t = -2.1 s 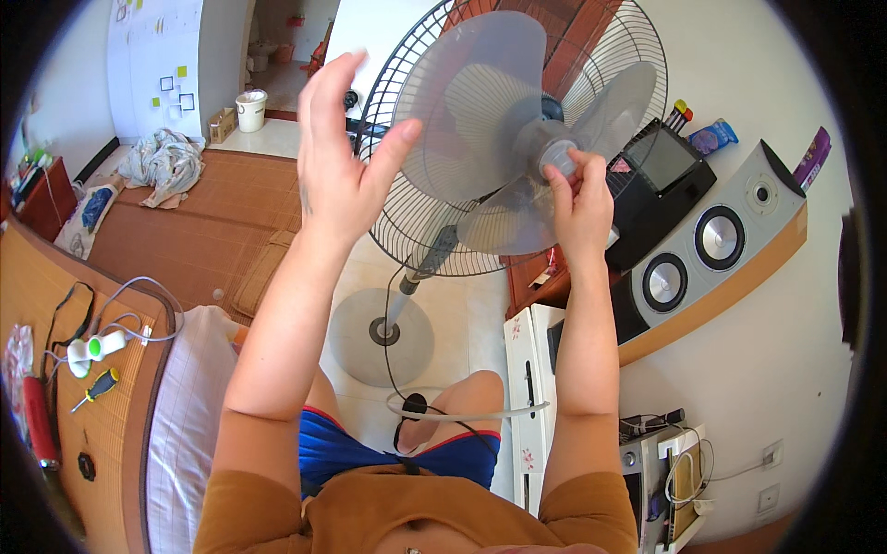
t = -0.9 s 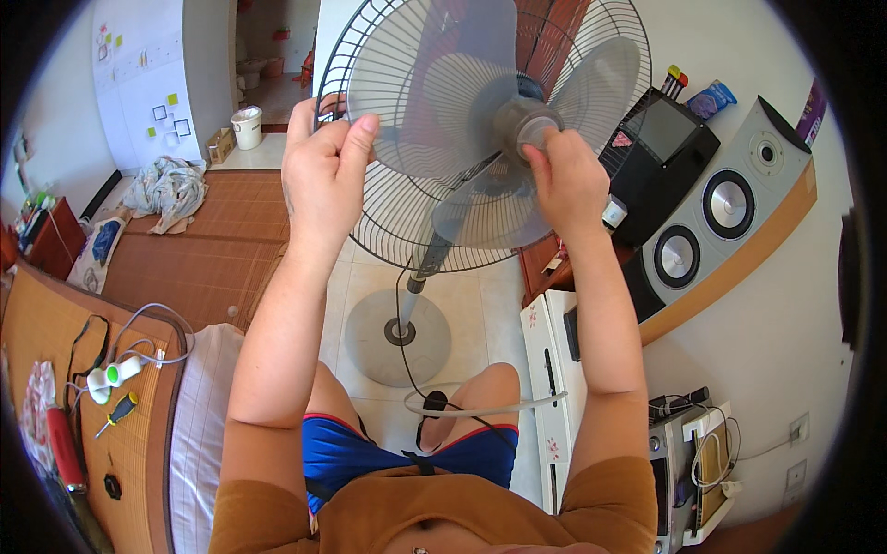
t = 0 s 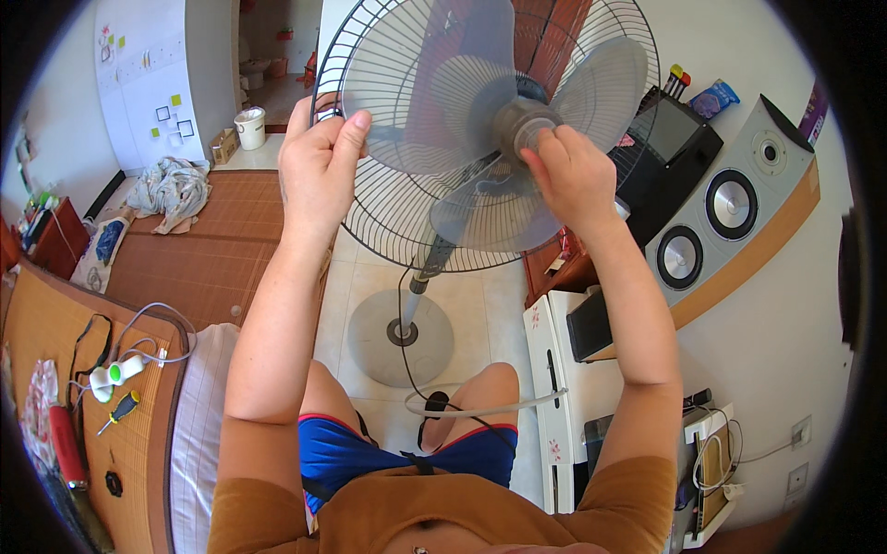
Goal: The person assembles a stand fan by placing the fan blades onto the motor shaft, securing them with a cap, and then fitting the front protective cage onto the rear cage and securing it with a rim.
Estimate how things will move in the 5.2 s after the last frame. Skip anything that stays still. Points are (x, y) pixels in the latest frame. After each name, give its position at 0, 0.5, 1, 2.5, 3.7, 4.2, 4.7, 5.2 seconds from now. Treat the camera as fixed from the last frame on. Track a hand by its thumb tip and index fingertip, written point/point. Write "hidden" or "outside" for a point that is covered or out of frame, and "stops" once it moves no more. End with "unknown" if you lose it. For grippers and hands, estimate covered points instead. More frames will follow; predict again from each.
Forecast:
translucent grey fan blades: (509, 122) (506, 122) (506, 122) (488, 120) stops
left hand: (368, 116)/(356, 144) (368, 117)/(354, 145) (371, 116)/(361, 149) (339, 187)/(293, 144) (134, 351)/(142, 364) unknown
right hand: (531, 151)/(548, 149) (547, 160)/(541, 149) (529, 152)/(549, 144) (603, 194)/(611, 233) (503, 231)/(535, 193) (421, 335)/(416, 328) (421, 345)/(414, 340) (319, 363)/(309, 317)

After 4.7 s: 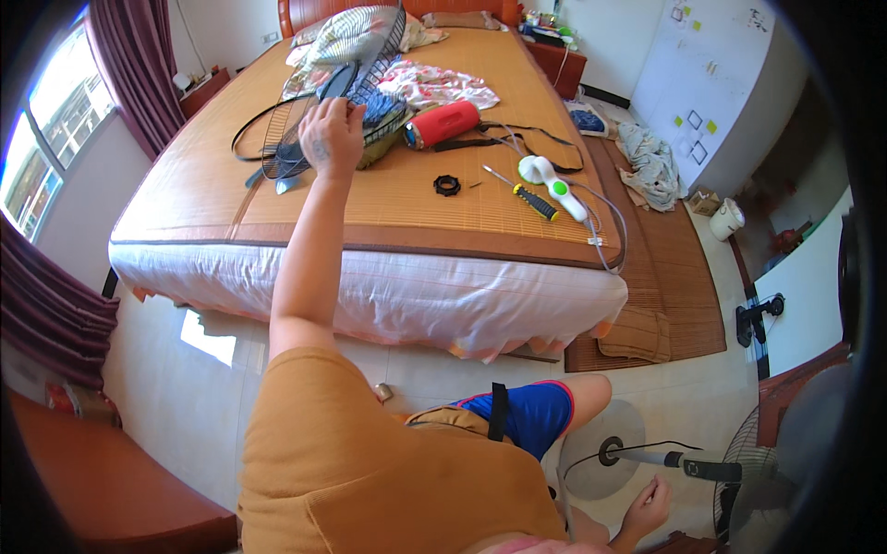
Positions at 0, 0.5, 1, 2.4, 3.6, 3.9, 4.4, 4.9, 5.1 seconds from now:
front wire cage with black logo disc: (358, 72) (580, 48) (806, 352) hidden hidden (787, 488) hidden hidden (781, 495)
left hand: (366, 109)/(352, 115) (297, 80)/(314, 67) (578, 142)/(609, 156) (783, 400)/(794, 343) (788, 363)/(786, 318) (772, 367)/(770, 370) (773, 401)/(783, 371) (770, 384)/(771, 369) (759, 400)/(768, 383)
right hand: (654, 483)/(657, 477) (687, 418)/(721, 404) unknown

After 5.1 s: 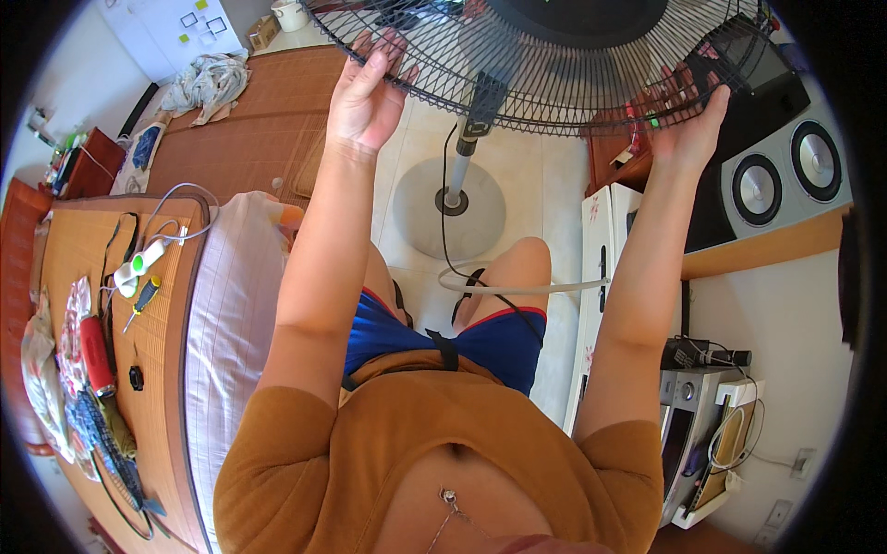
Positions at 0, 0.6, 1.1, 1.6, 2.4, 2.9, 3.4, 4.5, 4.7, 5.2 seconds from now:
translucent grey fan blades: (527, 28) (527, 28) (527, 28) (527, 28) (527, 28) (527, 28) (527, 28) (527, 28) outside outside
front wire cage with black logo disc: (568, 17) (569, 91) (551, 114) (341, 62) outside outside outside outside outside outside
white plastic rim band: (516, 289) (516, 289) (516, 289) (517, 291) (591, 187) (540, 60) (533, 62) (537, 48) (547, 59) (555, 125)
left hand: (376, 52)/(369, 30) (357, 42)/(397, 40) (340, 133)/(356, 113) (269, 188)/(297, 193) (269, 149)/(302, 156) (338, 72)/(362, 88) (395, 56)/(395, 51) (415, 74)/(395, 62) (415, 71)/(392, 60) (419, 73)/(383, 31)
right hand: (721, 93)/(696, 67) (728, 101)/(706, 71) (726, 187)/(709, 151) (567, 279)/(576, 276) (661, 231)/(664, 229) (792, 117)/(798, 99) (746, 84)/(744, 71) (741, 76)/(729, 68) (739, 71)/(722, 68) (738, 63)/(721, 63)

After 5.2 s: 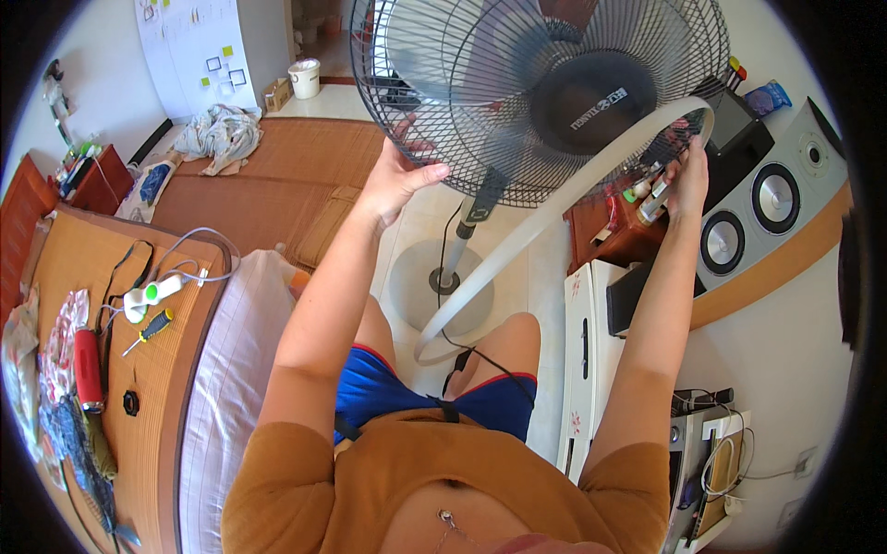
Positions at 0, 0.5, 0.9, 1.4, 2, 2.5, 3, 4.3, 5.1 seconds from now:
stand fan with rear wire cage: (510, 152) (476, 157) (428, 153) (330, 183) (254, 220) (204, 249) (179, 286) (191, 310) (180, 314)
translucent grey fan blades: (554, 62) (506, 68) (432, 68) (278, 101) (158, 207) (116, 278) (112, 320) (120, 335) (108, 357)
front wire cage with black logo disc: (585, 100) (582, 92) (503, 52) (376, 54) (223, 116) (124, 218) (99, 281) (107, 317) (104, 298)
white plastic rim band: (547, 212) (569, 225) (487, 177) (424, 179) (202, 279) (124, 374) (133, 424) (139, 457) (161, 425)
left hand: (446, 166)/(415, 123) (444, 191)/(418, 141) (401, 210)/(357, 169) (354, 263)/(289, 235) (287, 309)/(241, 293) (231, 349)/(203, 346) (201, 379)/(196, 372) (217, 406)/(209, 394) (222, 387)/(232, 375)
right hand: (696, 137)/(683, 140) (677, 106)/(662, 109) (605, 30)/(595, 43) outside outside (145, 51)/(147, 65) (90, 150)/(105, 147) (122, 185)/(143, 163) (231, 289)/(240, 293)

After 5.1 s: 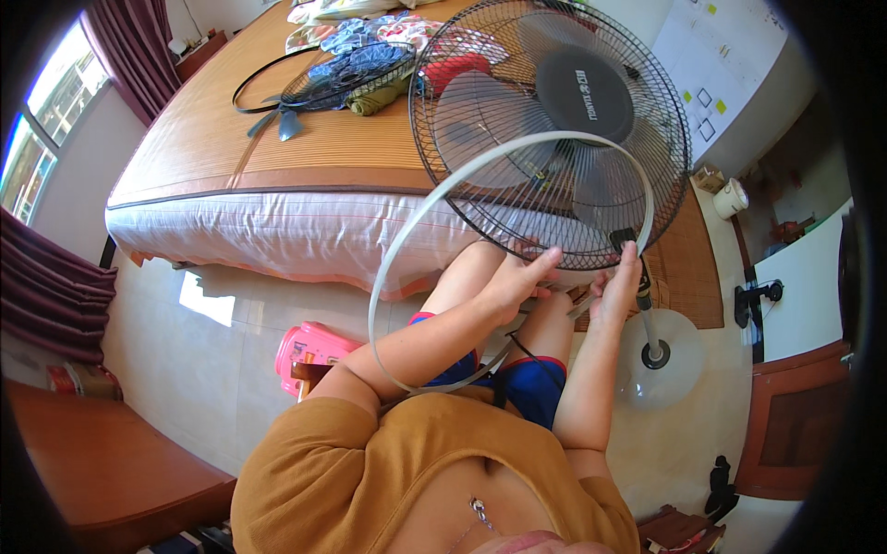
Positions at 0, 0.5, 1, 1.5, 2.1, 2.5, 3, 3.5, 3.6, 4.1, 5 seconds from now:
stand fan with rear wire cage: (589, 187) (588, 176) (591, 192) (608, 199) (583, 210) (568, 231) (576, 272) (589, 254) (590, 248) (592, 232) (592, 232)
translucent grey fan blades: (554, 118) (551, 115) (567, 131) (602, 140) (588, 130) (577, 130) (576, 156) (596, 153) (586, 147) (569, 149) (569, 149)
round grey blade cap: hidden hidden hidden (578, 110) (522, 96) (528, 105) (577, 142) (590, 143) stops
front wire cage with black logo disc: (582, 100) (590, 94) (617, 123) (633, 171) (579, 228) (591, 256) (619, 298) (628, 294) (626, 298) (609, 297) (611, 312)
white plastic rim band: (464, 172) (514, 209) (568, 259) (617, 418) (613, 420) (610, 483) (617, 504) (646, 434) (606, 383) (616, 352) (608, 373)
yellow and black screwdriver: (562, 157) (562, 157) (562, 157) (562, 157) (562, 157) (562, 157) (562, 157) (562, 157) (562, 157) (508, 239) (400, 168)
left hand: (551, 249)/(550, 252) (494, 223)/(499, 207) (529, 245)/(519, 212) (503, 233)/(496, 194) (465, 231)/(461, 195) (475, 241)/(465, 200) (491, 264)/(475, 212) (501, 261)/(477, 213) (495, 260)/(475, 212) (513, 219)/(511, 185) (409, 303)/(446, 285)
right hand: (634, 242)/(621, 246) (654, 242)/(642, 244) (676, 252)/(660, 248) (661, 322)/(651, 318) (649, 296)/(638, 294) (633, 343)/(622, 343) (609, 404)/(597, 400) (669, 385)/(658, 370) (657, 369)/(648, 362) (662, 354)/(665, 350) (659, 362)/(669, 353)

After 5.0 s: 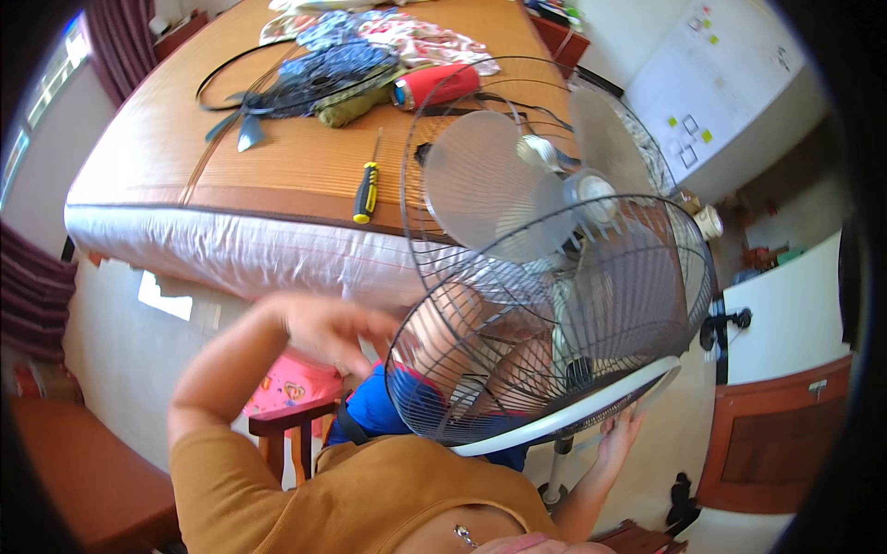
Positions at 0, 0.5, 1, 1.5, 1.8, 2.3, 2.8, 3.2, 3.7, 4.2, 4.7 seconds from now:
translucent grey fan blades: (568, 201) (568, 201) (555, 212) (564, 220) (562, 217) (572, 224) (574, 223) (577, 223) (573, 216) stops
front wire cage with black logo disc: (582, 353) (699, 230) (620, 183) (617, 194) (610, 186) (614, 193) (610, 189) (610, 190) (626, 226) (575, 259) (602, 252)
white plastic rim band: (575, 413) (580, 323) (541, 251) (553, 253) (550, 235) (582, 367) (564, 310) (577, 362) (613, 421) (568, 384) (580, 373)
left hand: (374, 376)/(414, 351) (447, 141)/(460, 139) (396, 116)/(404, 117) (387, 131)/(401, 113) (381, 124)/(400, 115) (385, 127)/(401, 119) (377, 129)/(398, 112) (377, 133)/(396, 110) (310, 243)/(288, 144) (529, 250)/(528, 166) (390, 226)/(376, 157)
right hand: (628, 405)/(638, 395) (733, 325)/(727, 315) (701, 279)/(692, 277) (699, 285)/(692, 278) (691, 281)/(685, 276) (691, 288)/(685, 288) (690, 280)/(686, 278) (693, 285)/(689, 279) (719, 317)/(716, 309) (680, 316)/(684, 295) (696, 319)/(689, 306)

